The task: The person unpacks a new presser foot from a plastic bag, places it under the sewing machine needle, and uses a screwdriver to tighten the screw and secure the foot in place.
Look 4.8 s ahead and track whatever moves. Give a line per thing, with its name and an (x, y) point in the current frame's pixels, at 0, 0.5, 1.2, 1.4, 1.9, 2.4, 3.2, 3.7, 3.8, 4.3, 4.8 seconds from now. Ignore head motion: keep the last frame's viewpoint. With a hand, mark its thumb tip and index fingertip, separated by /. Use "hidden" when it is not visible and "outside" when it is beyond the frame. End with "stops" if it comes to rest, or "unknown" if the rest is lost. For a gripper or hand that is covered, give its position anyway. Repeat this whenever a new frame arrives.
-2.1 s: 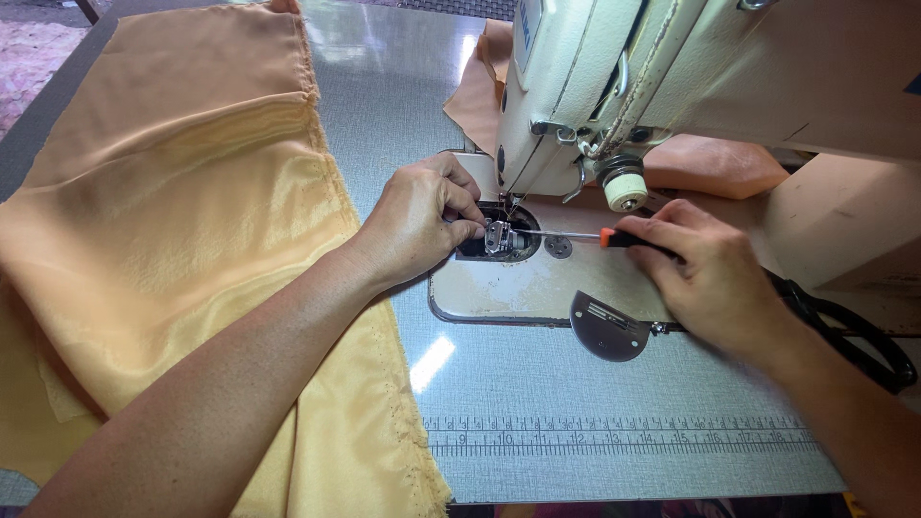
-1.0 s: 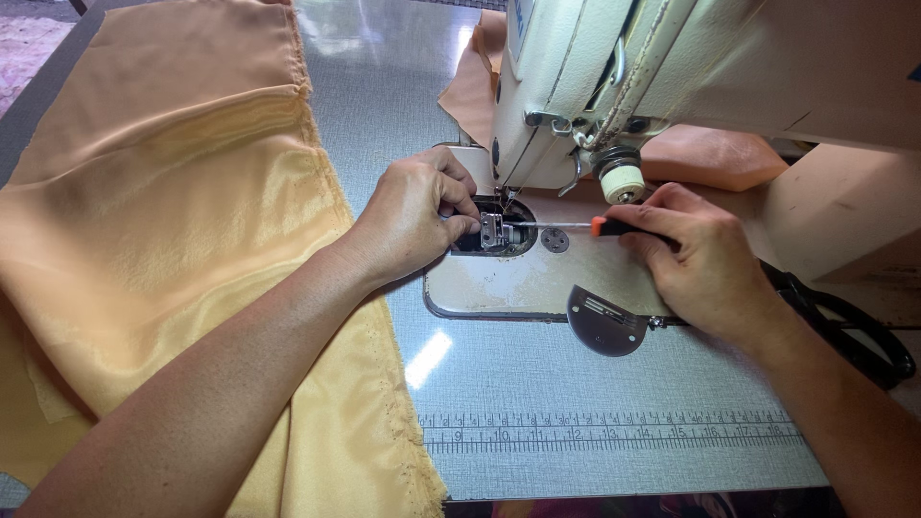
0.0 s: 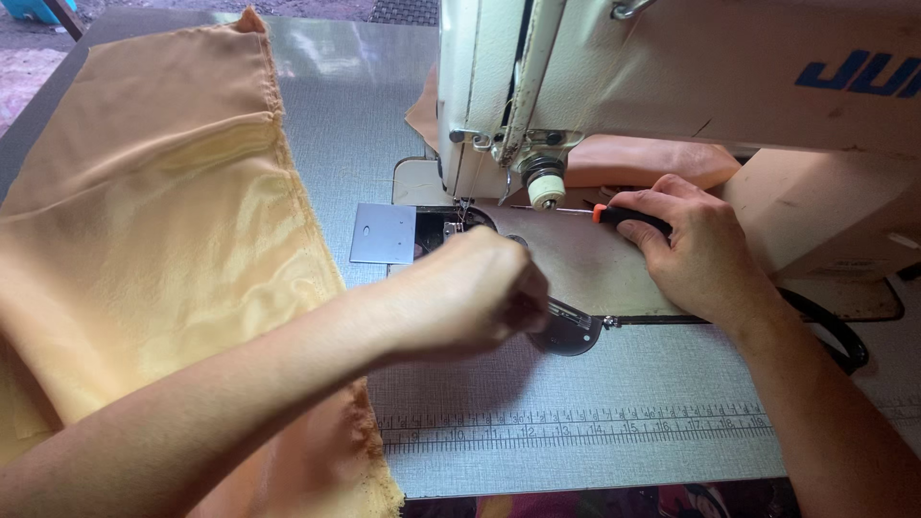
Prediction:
screwdriver with black and orange handle: (599, 213) (599, 218) (599, 216) (603, 216) (601, 218) (598, 219) (592, 224) (564, 243) (559, 243) (554, 246) (548, 247)
left hand: (527, 316)/(527, 326) (590, 325)/(585, 314) (634, 308)/(617, 301) (570, 296)/(569, 292) (434, 216)/(439, 207) (442, 230)/(446, 226) stops
right hand: (618, 230)/(612, 204) (620, 231)/(614, 205) (621, 229)/(618, 205) (622, 229)/(616, 203) (620, 234)/(615, 206) (620, 237)/(615, 213) (613, 240)/(607, 216) (587, 260)/(577, 236) (584, 262)/(575, 234) (580, 263)/(570, 235) (575, 263)/(567, 236)

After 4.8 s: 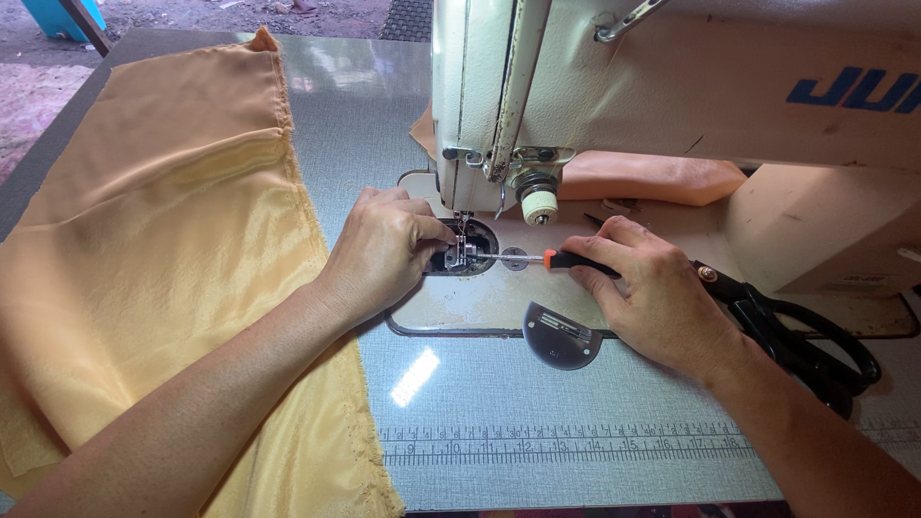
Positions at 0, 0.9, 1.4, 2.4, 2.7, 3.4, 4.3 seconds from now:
screwdriver with black and orange handle: (548, 259) (556, 250) (549, 252) (610, 326) (424, 277) hidden hidden
left hand: (443, 241)/(449, 241) (446, 245)/(447, 241) (445, 242)/(445, 240) (446, 251)/(451, 244) (440, 251)/(451, 242) (442, 240)/(430, 232) (435, 244)/(439, 241)
right hand: (574, 276)/(567, 248) (578, 267)/(572, 238) (573, 271)/(569, 243) (645, 333)/(618, 299) (492, 300)/(456, 268) (416, 224)/(435, 196) (416, 218)/(423, 187)

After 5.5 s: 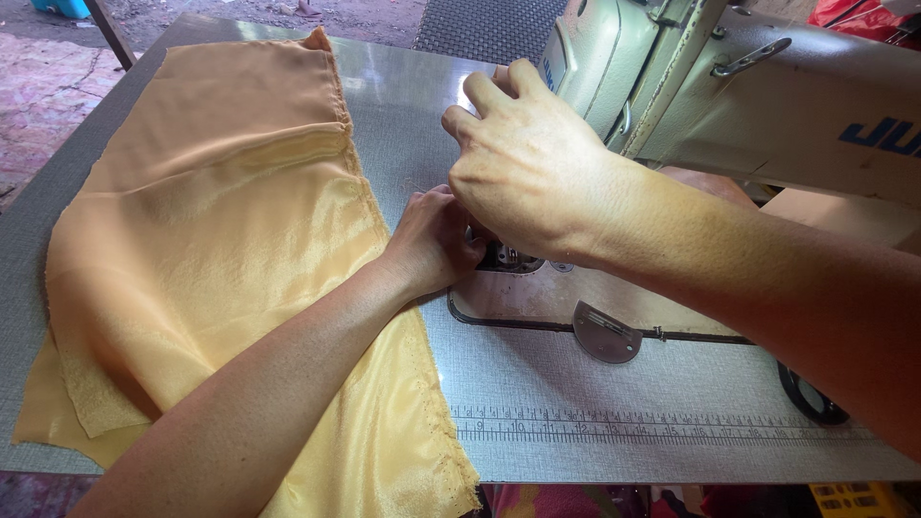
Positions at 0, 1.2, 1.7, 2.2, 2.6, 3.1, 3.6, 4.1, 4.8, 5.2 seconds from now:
left hand: (479, 241)/(483, 240) (497, 236)/(487, 227) (498, 239)/(485, 228) (502, 241)/(488, 234) (501, 244)/(491, 226) (504, 233)/(490, 226) (499, 233)/(487, 223) (502, 231)/(490, 217) (502, 237)/(491, 214) (506, 238)/(491, 211)
right hand: (490, 215)/(498, 186) (487, 198)/(496, 177) (479, 185)/(488, 165) (482, 181)/(501, 166) (470, 188)/(471, 161) (489, 191)/(499, 157) (490, 187)/(503, 167) (470, 193)/(467, 152) (490, 201)/(499, 179) (492, 201)/(489, 172)

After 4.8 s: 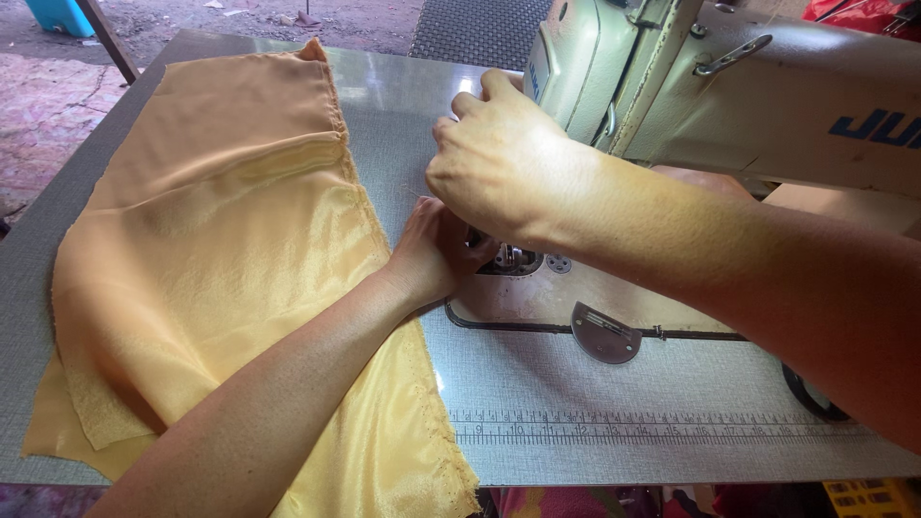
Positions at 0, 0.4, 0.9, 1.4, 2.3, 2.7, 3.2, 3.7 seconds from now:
right hand: (481, 208)/(489, 185) (483, 208)/(479, 178) (475, 209)/(458, 170) (490, 222)/(477, 185) (470, 201)/(470, 173) (495, 258)/(473, 188) (455, 199)/(424, 159) (467, 204)/(446, 168)

